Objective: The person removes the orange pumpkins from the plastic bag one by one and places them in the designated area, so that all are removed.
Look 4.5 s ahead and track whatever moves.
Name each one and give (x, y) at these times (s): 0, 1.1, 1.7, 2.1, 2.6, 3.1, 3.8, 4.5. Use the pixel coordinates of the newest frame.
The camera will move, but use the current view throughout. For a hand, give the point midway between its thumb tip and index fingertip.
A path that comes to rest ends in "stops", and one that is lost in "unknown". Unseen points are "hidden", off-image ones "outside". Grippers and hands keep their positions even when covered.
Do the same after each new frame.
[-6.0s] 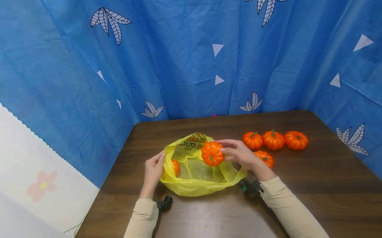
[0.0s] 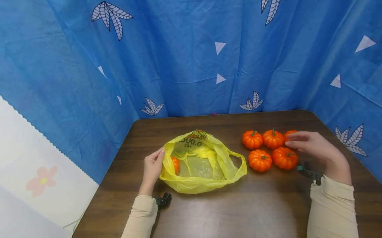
right hand: (287, 141) (213, 151) (192, 148) (183, 154) (178, 160) (175, 163) stops

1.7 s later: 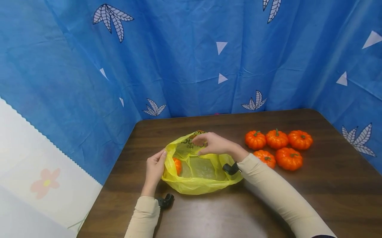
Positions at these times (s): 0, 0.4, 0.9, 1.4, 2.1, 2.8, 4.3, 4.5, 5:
small orange pumpkin: (177, 167) (177, 167) (177, 167) (177, 167) (176, 166) (178, 165) (194, 157) (198, 155) (204, 148)
right hand: (194, 149) (185, 156) (180, 161) (177, 164) (175, 165) (177, 164) (200, 154) (204, 152) (211, 146)

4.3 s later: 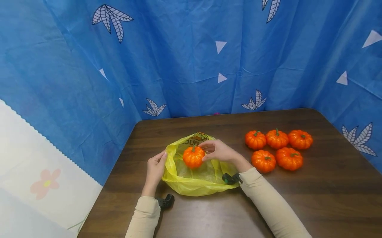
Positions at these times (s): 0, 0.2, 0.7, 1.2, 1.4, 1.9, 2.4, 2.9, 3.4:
small orange pumpkin: (194, 157) (198, 155) (204, 148) (217, 143) (222, 142) (231, 140) (250, 137) (271, 141) (303, 144)
right hand: (200, 154) (204, 153) (211, 146) (224, 140) (230, 139) (240, 137) (260, 134) (283, 140) (318, 145)

